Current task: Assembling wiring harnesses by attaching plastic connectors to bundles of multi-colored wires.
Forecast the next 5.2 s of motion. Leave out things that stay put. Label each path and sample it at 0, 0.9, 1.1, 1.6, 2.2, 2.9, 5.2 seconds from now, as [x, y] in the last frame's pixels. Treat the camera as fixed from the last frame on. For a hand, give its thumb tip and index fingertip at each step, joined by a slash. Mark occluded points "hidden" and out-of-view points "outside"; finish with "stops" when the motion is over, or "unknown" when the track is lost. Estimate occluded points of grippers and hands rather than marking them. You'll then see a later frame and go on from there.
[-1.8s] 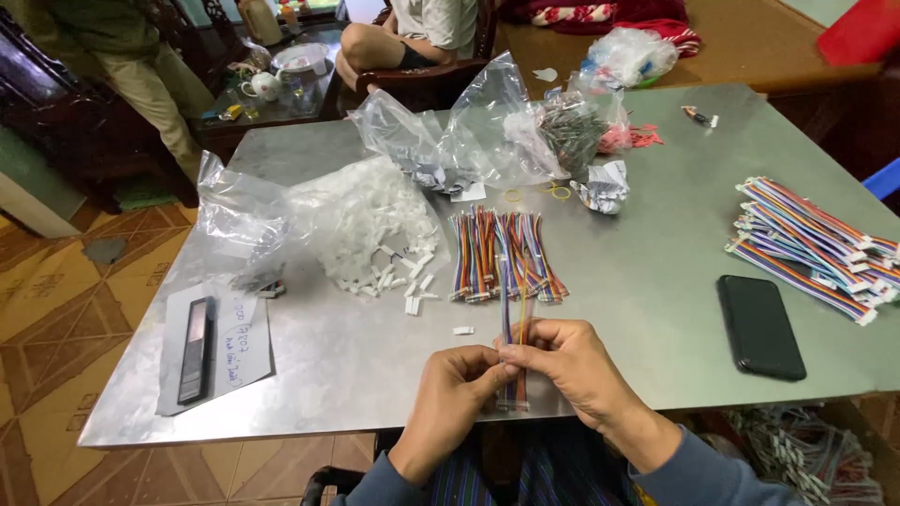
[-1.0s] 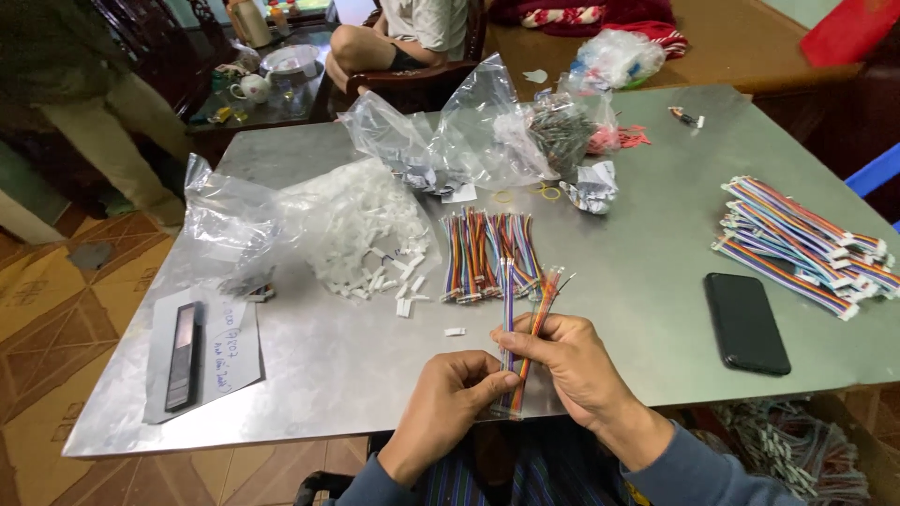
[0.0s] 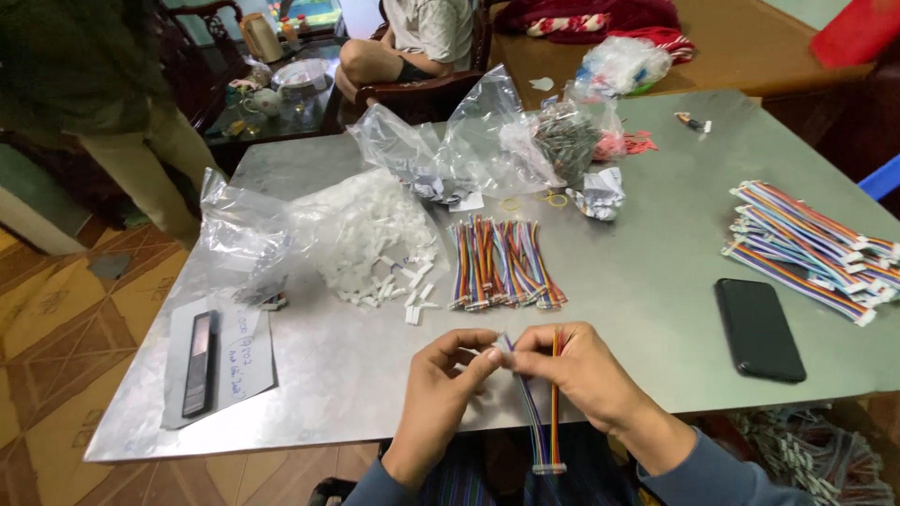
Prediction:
multi-colored wire bundle: [541, 403] [534, 399] [551, 399] [563, 380] [541, 360] [533, 357] [564, 372]
white plastic connector: [463, 339] [463, 339] [463, 339] [467, 345] [492, 345] [495, 348] [509, 335]
left hand: [500, 351]/[498, 341] [488, 348]/[487, 366] [500, 352]/[498, 354] [467, 345]/[465, 340] [488, 343]/[497, 337] [490, 344]/[498, 332] outside/[521, 452]
right hand: [497, 356]/[518, 374] [492, 361]/[497, 377] [501, 357]/[512, 374] [516, 345]/[531, 361] [511, 349]/[515, 364] [508, 358]/[513, 372] [520, 346]/[533, 361]

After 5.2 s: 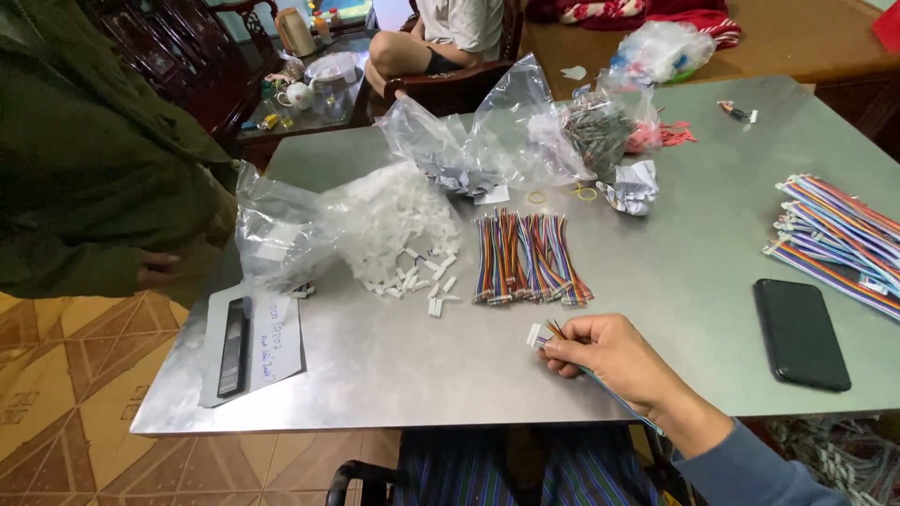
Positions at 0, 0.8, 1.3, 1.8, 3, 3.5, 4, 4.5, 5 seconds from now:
multi-colored wire bundle: [591, 374] [592, 377] [592, 376] [591, 377] [587, 378] [584, 375] [551, 353] [544, 351] [542, 347]
white plastic connector: [534, 335] [535, 337] [536, 336] [535, 337] [533, 337] [528, 338] [522, 345] stops
left hand: outside/[545, 469] [440, 317]/[439, 305] [390, 496]/[393, 463] unknown
right hand: [545, 346]/[559, 362] [546, 346]/[558, 363] [548, 345]/[552, 361] [546, 345]/[551, 362] [543, 349]/[555, 362] [537, 347]/[546, 361] [527, 356]/[548, 376] [524, 355]/[532, 374] [521, 353]/[531, 374]

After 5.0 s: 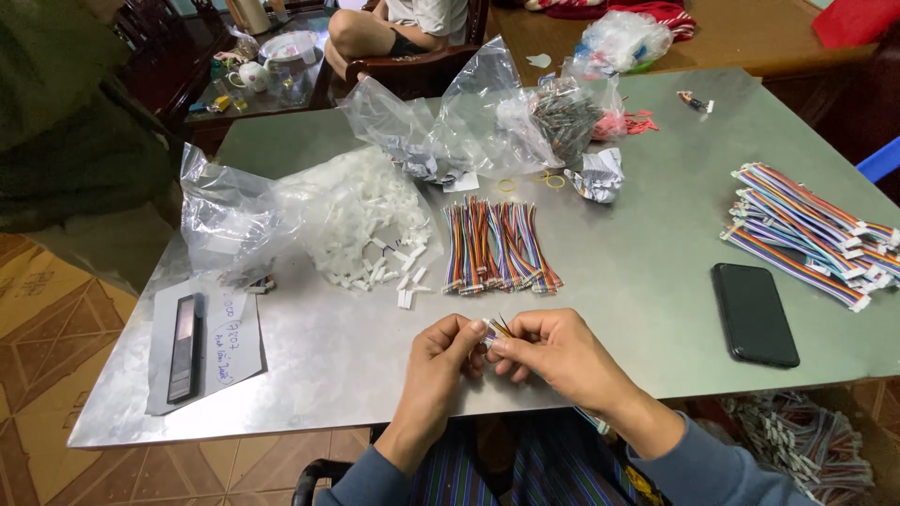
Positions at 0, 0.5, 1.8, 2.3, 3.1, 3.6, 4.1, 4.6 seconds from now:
multi-colored wire bundle: [512, 335] [510, 333] [546, 382] [510, 336] [521, 356] [563, 353] [504, 326] [518, 335]
white plastic connector: [488, 327] [486, 327] [487, 328] [488, 324] [489, 327] [561, 269] [488, 243] [503, 254]
left hand: [481, 322]/[481, 350] [481, 322]/[479, 351] [481, 322]/[482, 351] [482, 322]/[483, 350] [480, 326]/[479, 353] [573, 416]/[559, 433] [522, 385]/[514, 408] [536, 405]/[526, 421]
right hand: [491, 341]/[501, 362] [491, 339]/[499, 359] [488, 342]/[496, 359] [487, 337]/[501, 358] [487, 343]/[499, 364] [563, 289]/[544, 293] [508, 378]/[509, 384] [518, 356]/[527, 369]

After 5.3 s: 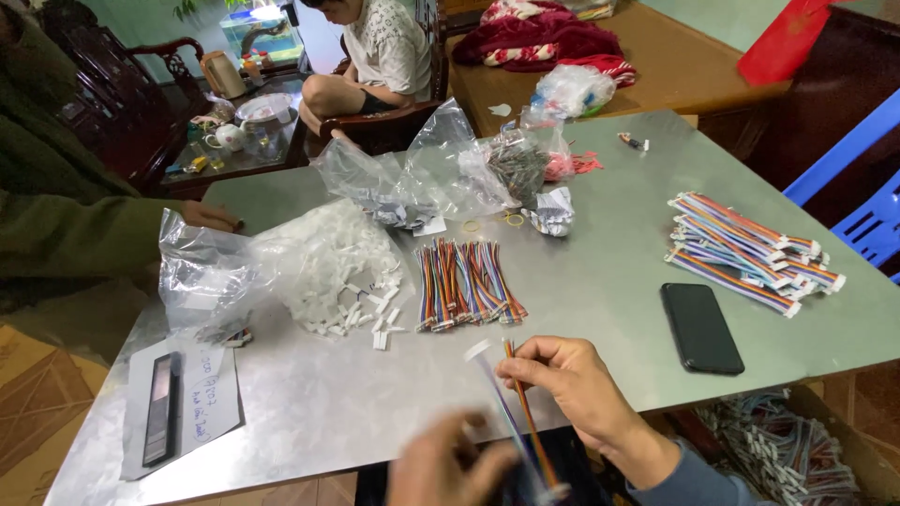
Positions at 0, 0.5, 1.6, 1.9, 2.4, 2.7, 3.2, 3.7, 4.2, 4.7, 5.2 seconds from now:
multi-colored wire bundle: [523, 419] [517, 477] [537, 447] [534, 447] [534, 446] [538, 449] [536, 452] [542, 460] [533, 439] [533, 438] [498, 411]
white plastic connector: [478, 349] [463, 427] [466, 392] [463, 392] [464, 393] [466, 395] [469, 395] [470, 392] stops
left hand: [513, 455]/[500, 439] [471, 409]/[465, 421] [465, 389]/[468, 378] [464, 385]/[469, 380] [464, 386]/[471, 383] [467, 387]/[472, 384] [470, 389]/[475, 385] [475, 395]/[476, 383] [473, 391]/[474, 381] [474, 391]/[474, 381] [475, 386]/[482, 395]
right hand: [501, 368]/[509, 380] [473, 431]/[490, 442] [487, 386]/[484, 395] [485, 393]/[482, 404] [484, 393]/[483, 408] [486, 394]/[487, 407] [489, 393]/[494, 409] [489, 393]/[495, 411] [485, 391]/[486, 410] stops

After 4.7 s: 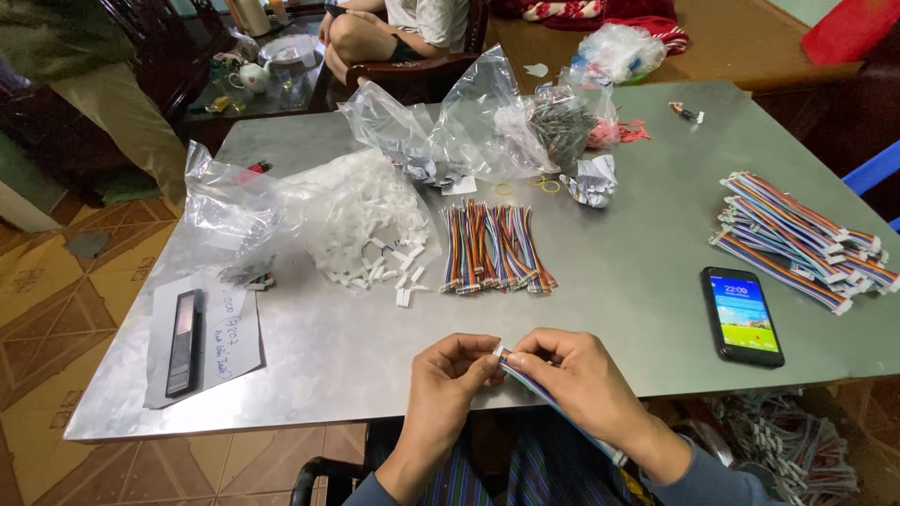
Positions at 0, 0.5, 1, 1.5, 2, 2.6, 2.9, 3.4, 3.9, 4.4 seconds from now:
multi-colored wire bundle: [562, 408] [529, 377] [528, 372] [544, 409] [539, 420] [615, 315] [648, 270] stops
white plastic connector: [499, 350] [499, 348] [494, 353] [483, 347] [480, 351] [565, 268] [603, 231] stops
multi-colored wire bundle: hidden hidden hidden hidden hidden hidden [523, 253] [529, 317] [519, 330] [526, 348]
left hand: [499, 355]/[499, 345] [502, 349]/[507, 360] [493, 342]/[495, 369] [483, 341]/[486, 366] [480, 336]/[476, 370] [503, 346]/[507, 344] [498, 350]/[503, 354] [522, 323]/[528, 330] [522, 368]/[518, 385] [522, 385]/[517, 398]
right hand: [508, 354]/[509, 374] [505, 354]/[508, 376] [508, 359]/[513, 376] [497, 369]/[509, 384] [499, 378]/[511, 398] [548, 269]/[564, 272] [520, 262]/[536, 268] [535, 335]/[533, 335] [519, 367]/[515, 362] [524, 374]/[529, 384]

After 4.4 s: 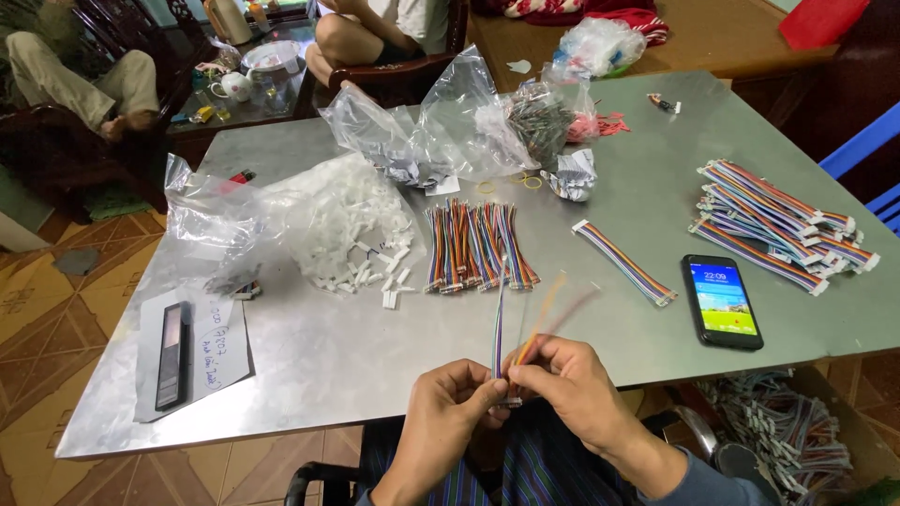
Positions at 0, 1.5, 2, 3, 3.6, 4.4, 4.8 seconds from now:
multi-colored wire bundle: [510, 344] [540, 389] [525, 421] [560, 380] [539, 348] [529, 356] [527, 354]
white plastic connector: [406, 288] [406, 288] [406, 288] [403, 291] [470, 336] [489, 347] [490, 350]
left hand: [507, 381]/[503, 395] [536, 445]/[523, 451] [506, 374]/[496, 384] [414, 308]/[404, 290] [470, 341]/[473, 333] [487, 349]/[492, 335] [487, 349]/[492, 336]
right hand: [509, 370]/[514, 379] [522, 346]/[533, 357] [502, 386]/[528, 400] [516, 351]/[518, 357] [512, 352]/[512, 362] [507, 360]/[511, 373] [508, 359]/[526, 382]

